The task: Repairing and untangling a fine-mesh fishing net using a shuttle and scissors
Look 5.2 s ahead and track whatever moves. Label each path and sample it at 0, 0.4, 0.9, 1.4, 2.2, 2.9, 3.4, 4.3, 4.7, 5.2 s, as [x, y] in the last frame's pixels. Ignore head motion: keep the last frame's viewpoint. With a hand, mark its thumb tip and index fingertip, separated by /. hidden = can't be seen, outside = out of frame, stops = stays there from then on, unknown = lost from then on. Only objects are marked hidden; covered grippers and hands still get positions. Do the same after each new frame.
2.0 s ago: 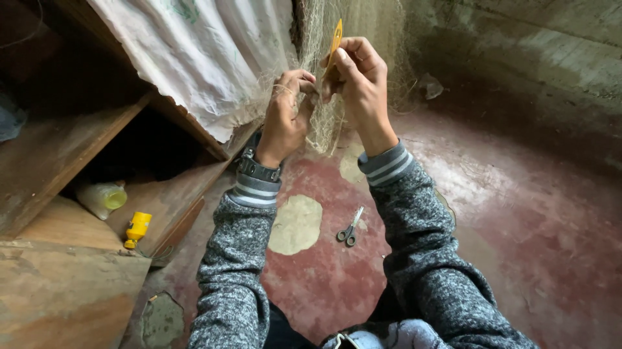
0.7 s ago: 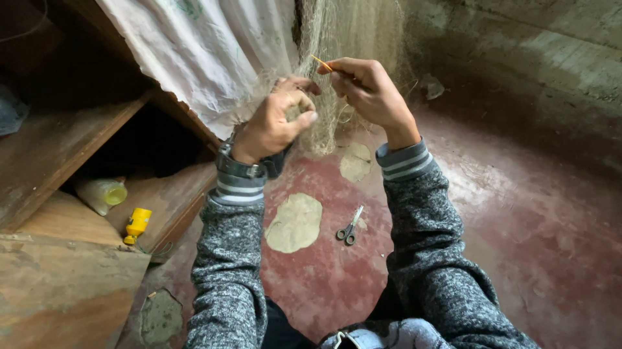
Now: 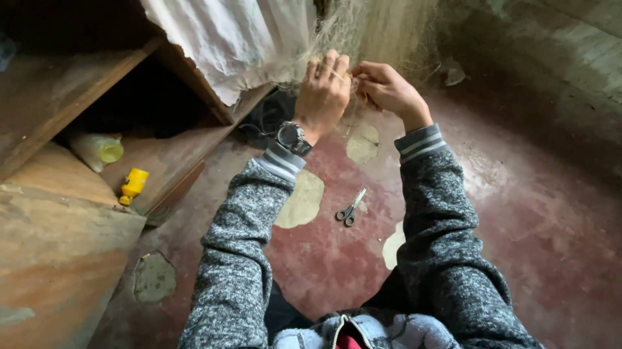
orange netting shuttle: [362, 91] [354, 72] [352, 72] [351, 69] [349, 68] [350, 66] [345, 68] [366, 54] [367, 47] [359, 58]
fine-mesh fishing net: [364, 41] [372, 38] [370, 38] [373, 36] [373, 34] [373, 34] [371, 32] [368, 27] [377, 22] [378, 23]
left hand: [344, 79]/[344, 76] [340, 61]/[337, 56] [340, 59]/[339, 59] [345, 60]/[342, 59] [343, 58]/[341, 56] [336, 55]/[334, 55] [332, 54]/[329, 55] [335, 49]/[332, 51] [362, 59]/[362, 46] [354, 50]/[354, 48]
right hand: [356, 79]/[351, 86] [351, 72]/[348, 79] [352, 78]/[342, 82] [350, 76]/[350, 93] [357, 77]/[359, 89] [358, 74]/[370, 85] [352, 76]/[369, 87] [381, 66]/[387, 76] [382, 57]/[389, 72] [368, 65]/[380, 82]

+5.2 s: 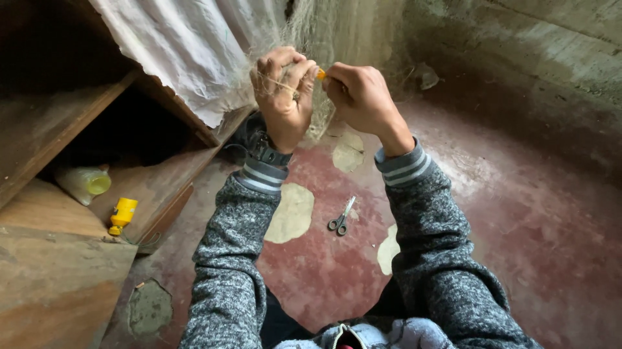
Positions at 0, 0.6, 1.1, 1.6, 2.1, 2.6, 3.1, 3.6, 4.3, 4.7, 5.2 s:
orange netting shuttle: [321, 74] [306, 70] [347, 45] [389, 30] [356, 47] [349, 71] [364, 41] [346, 49] [375, 45] [373, 48] [371, 55]
fine-mesh fishing net: [330, 41] [326, 43] [326, 52] [332, 49] [337, 43] [346, 38] [331, 36] [319, 41] [316, 59] [318, 56] [330, 54]
left hand: [312, 67]/[312, 65] [294, 62]/[293, 66] [300, 63]/[302, 67] [307, 68]/[309, 70] [310, 72]/[312, 77] [311, 70]/[311, 76] [287, 68]/[293, 75] [323, 91]/[326, 94] [347, 105]/[348, 97] [341, 106]/[346, 89] [286, 77]/[312, 79]
right hand: [330, 79]/[342, 94] [314, 86]/[317, 96] [349, 44]/[337, 54] [393, 29]/[380, 22] [353, 53]/[352, 55] [329, 77]/[327, 76] [347, 47]/[340, 49] [328, 55]/[325, 57] [357, 42]/[358, 53] [357, 42]/[357, 51] [357, 48]/[354, 57]

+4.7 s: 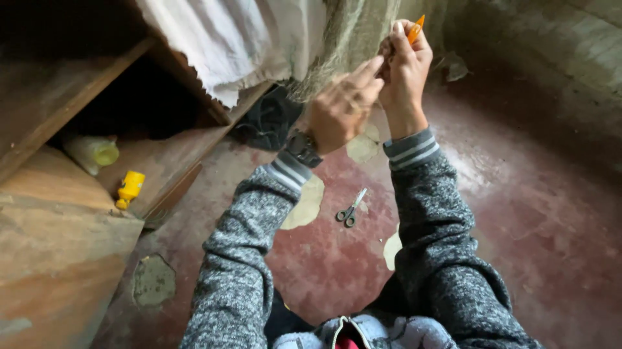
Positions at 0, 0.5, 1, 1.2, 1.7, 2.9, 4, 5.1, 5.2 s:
orange netting shuttle: [414, 32] [410, 40] [464, 36] [482, 38] [497, 38] [497, 49] [447, 41] stops
fine-mesh fishing net: [352, 37] [366, 36] [374, 51] [383, 45] [385, 41] [391, 45] [378, 36] stops
left hand: [372, 95]/[380, 76] [315, 58]/[342, 62] [294, 91]/[305, 92] [282, 84]/[296, 84] [293, 91]/[293, 77] [337, 79]/[358, 77] [322, 87]/[326, 92] [303, 85]/[306, 87] [290, 86]/[293, 85]
right hand: [396, 24]/[395, 34] [396, 31]/[391, 40] [450, 23]/[443, 37] [468, 23]/[462, 37] [481, 19]/[474, 33] [480, 42]/[481, 53] [434, 31]/[433, 44] [433, 37]/[430, 51] [433, 37]/[429, 51]

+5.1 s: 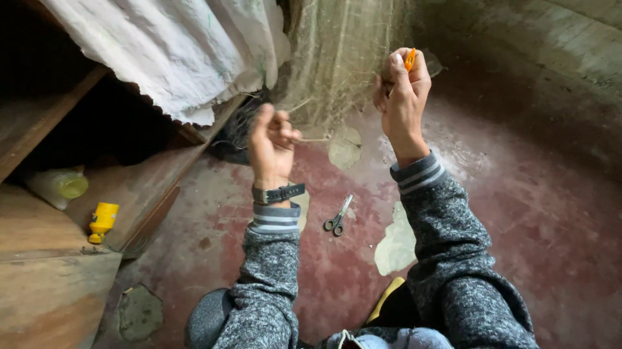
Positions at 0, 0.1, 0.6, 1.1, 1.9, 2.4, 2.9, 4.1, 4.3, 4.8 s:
orange netting shuttle: [409, 61] [408, 61] [395, 61] [365, 75] [431, 77] [401, 68] [362, 66] [416, 84] stops
fine-mesh fishing net: [340, 58] [337, 57] [325, 54] [335, 40] [379, 5] outside outside outside outside outside
left hand: [267, 108]/[270, 110] [253, 109]/[256, 108] [241, 113]/[247, 112] [265, 99]/[284, 104] [236, 59]/[246, 72] [209, 62]/[211, 62] [265, 97]/[315, 105] [291, 64]/[301, 65] [283, 61]/[292, 68] [293, 63]/[298, 64]
right hand: [395, 54]/[394, 67] [394, 54]/[393, 68] [381, 56]/[383, 70] [362, 54]/[365, 66] [427, 62]/[424, 66] [398, 51]/[394, 58] [359, 47]/[356, 57] [402, 82]/[400, 90] [395, 87]/[394, 93] [402, 84]/[397, 90]

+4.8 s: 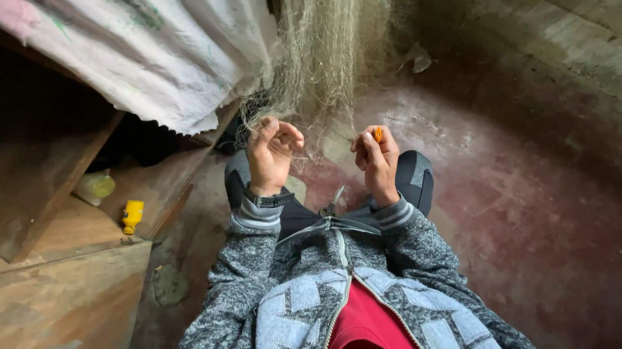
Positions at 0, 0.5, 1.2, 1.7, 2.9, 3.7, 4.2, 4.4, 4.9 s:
orange netting shuttle: [377, 136] [391, 136] [376, 141] [381, 142] [374, 141] [345, 144] [319, 146] [318, 148] [308, 136]
fine-mesh fishing net: [319, 63] [321, 65] [302, 71] [305, 73] [305, 76] [300, 82] [286, 84] [290, 82] [298, 82]
left hand: [275, 123]/[280, 123] [281, 115]/[290, 119] [253, 125]/[260, 135] [255, 128]/[263, 136] [268, 134]/[275, 140] [273, 138]/[280, 143] stops
right hand: [368, 134]/[364, 137] [380, 135]/[376, 137] [366, 139]/[362, 142] [371, 141]/[367, 142] [360, 140]/[355, 143] [328, 141]/[324, 139] [302, 144]/[298, 145] [303, 145]/[301, 145] [312, 133]/[304, 131]

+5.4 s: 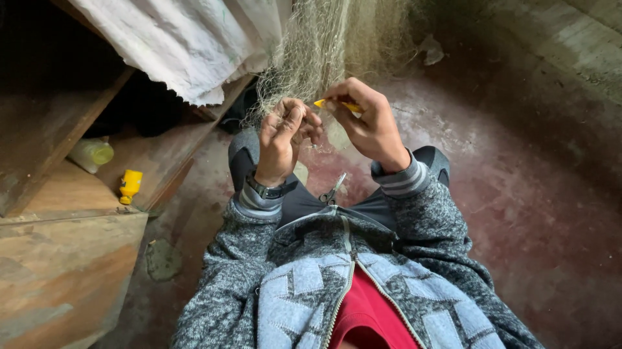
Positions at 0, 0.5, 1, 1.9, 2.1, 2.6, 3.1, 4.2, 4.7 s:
orange netting shuttle: [340, 105] [316, 113] [333, 173] [318, 161] [349, 124] [347, 115] [340, 110] [350, 106] [346, 110]
fine-mesh fishing net: [323, 50] [329, 50] [325, 53] [335, 52] [333, 54] [343, 53] [335, 48] [316, 46] [316, 52]
left hand: [296, 110]/[302, 115] [302, 109]/[307, 115] [305, 103]/[310, 113] [306, 106]/[313, 108] [315, 110]/[318, 114] [324, 112]/[329, 118] [320, 107]/[325, 114] [299, 97]/[302, 101] [292, 97]/[292, 97]
right hand: [326, 102]/[322, 96] [324, 109]/[323, 111] [354, 180]/[329, 175] [326, 168]/[312, 163] [354, 135]/[345, 122] [356, 120]/[345, 110] [351, 110]/[343, 99] [336, 104]/[331, 94] [327, 113]/[317, 107]

